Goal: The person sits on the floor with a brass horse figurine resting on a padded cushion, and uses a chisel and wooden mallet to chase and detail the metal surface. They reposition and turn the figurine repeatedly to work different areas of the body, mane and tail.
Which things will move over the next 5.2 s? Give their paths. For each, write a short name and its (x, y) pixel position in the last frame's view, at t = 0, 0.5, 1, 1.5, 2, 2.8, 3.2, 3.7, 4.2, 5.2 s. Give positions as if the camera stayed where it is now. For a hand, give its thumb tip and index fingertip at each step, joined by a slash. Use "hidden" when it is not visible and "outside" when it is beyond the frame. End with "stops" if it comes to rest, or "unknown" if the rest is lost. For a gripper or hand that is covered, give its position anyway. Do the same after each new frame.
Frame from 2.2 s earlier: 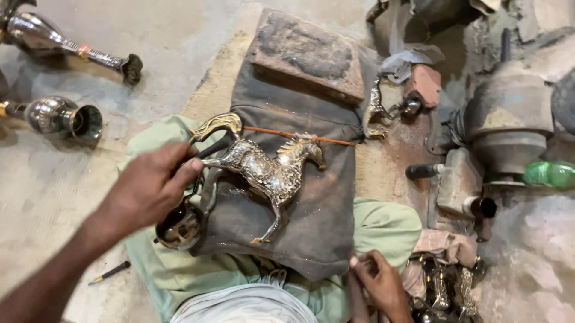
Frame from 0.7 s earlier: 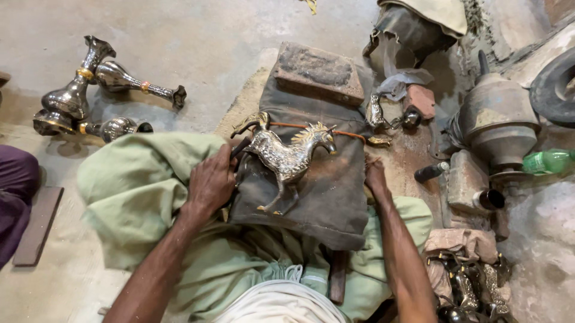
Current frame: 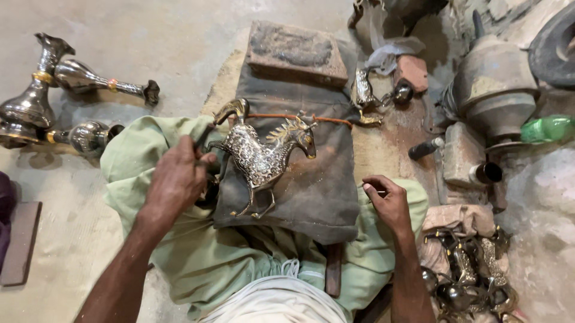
dark metal chisel: (204, 137) (269, 158) (312, 175) (309, 179) (309, 182) (298, 189) (302, 185) (300, 186) (286, 189) (282, 193)
wooden stick mallet: (333, 269) (341, 272) (422, 213) (401, 227) (417, 226) (376, 226) (406, 224) (382, 226) (346, 225) (331, 224)
left hand: (210, 153)/(193, 156) (275, 182)/(275, 160) (293, 183)/(315, 162) (286, 187)/(312, 168) (281, 189)/(311, 172) (279, 192)/(309, 175) (274, 191)/(306, 176) (272, 193)/(303, 175) (264, 193)/(297, 174) (262, 197)/(287, 181)
right hand: (364, 185)/(364, 180) (332, 248)/(341, 235) (378, 243)/(395, 228) (374, 218)/(393, 208) (375, 225)/(391, 203) (371, 218)/(389, 196) (366, 221)/(386, 196) (362, 218)/(380, 194) (363, 218)/(378, 204) (367, 213)/(377, 205)

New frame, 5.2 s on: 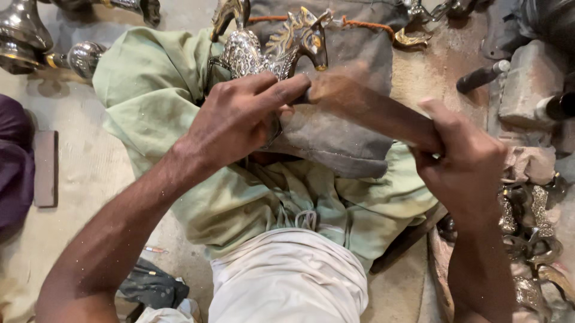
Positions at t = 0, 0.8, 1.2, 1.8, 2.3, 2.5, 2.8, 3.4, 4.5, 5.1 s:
dark metal chisel: (301, 99) (307, 106) (306, 111) (301, 120) (297, 124) (296, 121) (281, 126) (275, 128) hidden hidden
wooden stick mallet: (377, 112) (388, 108) (412, 120) (397, 130) (385, 140) (454, 163) (360, 140) (369, 154) (326, 131) (297, 119)
left hand: (274, 107)/(308, 79) (274, 114)/(304, 88) (263, 121)/(305, 93) (264, 131)/(299, 103) (258, 133)/(294, 105) (255, 132)/(293, 105) (256, 133)/(284, 108) (253, 132)/(273, 112) (231, 127)/(236, 115) (214, 125)/(221, 105)
right hand: (412, 134)/(429, 121) (409, 126)/(432, 112) (408, 134)/(424, 140) (412, 137)/(425, 139) (412, 138)/(423, 128) (404, 140)/(422, 137) (410, 136)/(422, 131) (411, 143)/(426, 133) (405, 123)/(409, 103) (372, 111)/(350, 52)

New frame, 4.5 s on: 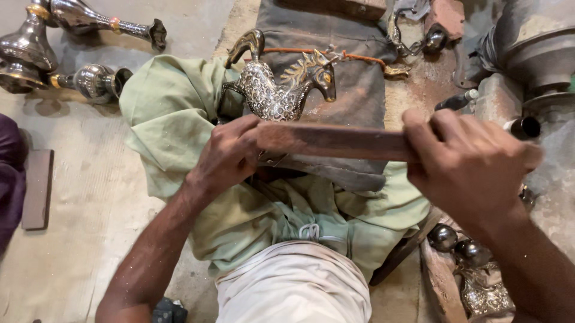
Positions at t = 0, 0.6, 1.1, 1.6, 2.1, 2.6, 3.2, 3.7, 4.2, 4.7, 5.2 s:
engraved brass horse figurine: (274, 97) (274, 97) (274, 97) (274, 97) (272, 97) (295, 96) (299, 85) stops
dark metal chisel: hidden hidden hidden (235, 112) (238, 97) (272, 69) (284, 71) (281, 64) (283, 67) (286, 68) (289, 66)
wooden stick mallet: (346, 143) (333, 130) (316, 91) (286, 75) (325, 3) (355, 11) (343, 18) outside outside (368, 37) (366, 37)
left hand: (257, 140)/(267, 128) (242, 137)/(253, 120) (235, 136)/(240, 116) (243, 125)/(236, 110) (247, 114)/(232, 80) (289, 89)/(269, 52) (284, 90)/(279, 58) (288, 85)/(277, 47) (288, 89)/(276, 52) (287, 93)/(276, 49) (290, 95)/(280, 49)
right hand: (412, 136)/(416, 120) (394, 125)/(385, 80) (380, 102)/(361, 48) (368, 80)/(346, 44) (302, 66)/(321, 17) (340, 62)/(354, 31) (395, 34)/outside (405, 32)/outside (409, 26)/outside (413, 34)/(395, 1) (411, 42)/(389, 4)

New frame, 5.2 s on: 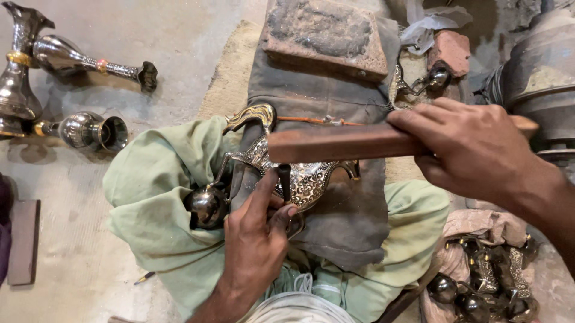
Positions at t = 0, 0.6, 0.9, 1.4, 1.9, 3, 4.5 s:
dark metal chisel: (285, 181) (293, 188) (296, 189) (300, 200) (305, 218) (388, 209) (371, 211)
wooden stick mallet: (368, 143) (365, 106) (368, 151) (374, 167) (369, 199) (439, 227) (418, 224)
left hand: (286, 209)/(275, 166) (292, 214)/(286, 175) (291, 217)/(288, 174) (294, 222)/(297, 179) (286, 231)/(309, 202) (357, 221)/(397, 199) (335, 225)/(378, 200)
right hand: (416, 154)/(394, 116) (413, 166)/(407, 118) (418, 167)/(406, 143) (421, 170)/(407, 142) (421, 208)/(419, 179) (440, 263)/(473, 237) (423, 257)/(453, 232)

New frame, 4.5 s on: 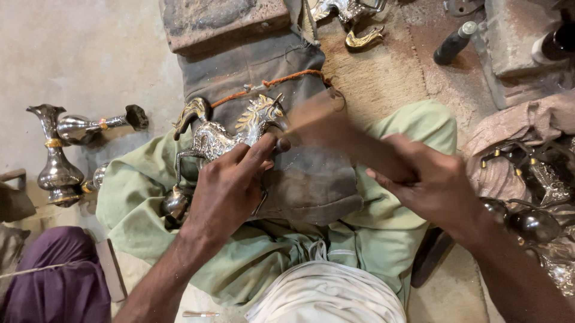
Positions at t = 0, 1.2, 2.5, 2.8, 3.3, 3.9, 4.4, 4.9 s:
dark metal chisel: (280, 146) (275, 151) (268, 158) (264, 159) (250, 168) (236, 169) (224, 171) (216, 167)
wooden stick mallet: (352, 142) (344, 153) (347, 155) (340, 152) (328, 162) (300, 150) (272, 138) (289, 80)
left hand: (254, 173)/(274, 133) (247, 182)/(268, 136) (238, 187)/(258, 144) (236, 187)/(254, 144) (224, 191)/(243, 150) (214, 196)/(224, 155) (216, 189)/(218, 161) (210, 187)/(208, 157)
right hand: (376, 175)/(390, 134) (374, 177)/(379, 145) (379, 183)/(391, 145) (382, 173)/(386, 136) (384, 168)/(370, 133) (377, 143)/(351, 116) (341, 124)/(326, 85) (357, 128)/(371, 89)

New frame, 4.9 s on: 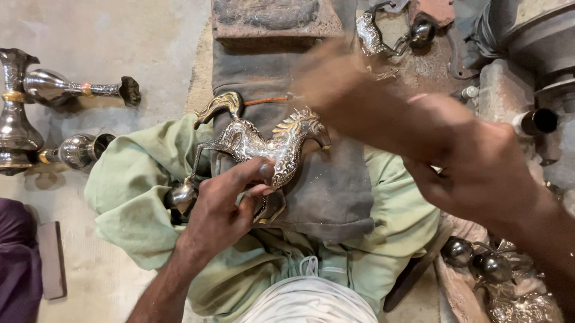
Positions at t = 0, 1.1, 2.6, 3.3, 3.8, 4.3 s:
engraved brass horse figurine: (265, 153) (265, 153) (255, 182) (257, 181) (257, 171) (264, 167)
dark metal chisel: (265, 172) (138, 168) (91, 165) (218, 109) (224, 109) (199, 136)
wooden stick mallet: (373, 108) (393, 206) outside stops
orange cord: (283, 99) (283, 99) (283, 99) (290, 81) (257, 82) (280, 93)
left hand: (250, 191)/(266, 162) (165, 185)/(149, 158) (136, 164)/(118, 172) (232, 116)/(220, 116) (248, 103)/(230, 98) (206, 138)/(189, 139)
right hand: (408, 163)/(428, 131) (383, 223)/(396, 213) (274, 251)/(250, 244) (301, 73)/(306, 74) (300, 96)/(303, 87) (345, 102)/(354, 91)

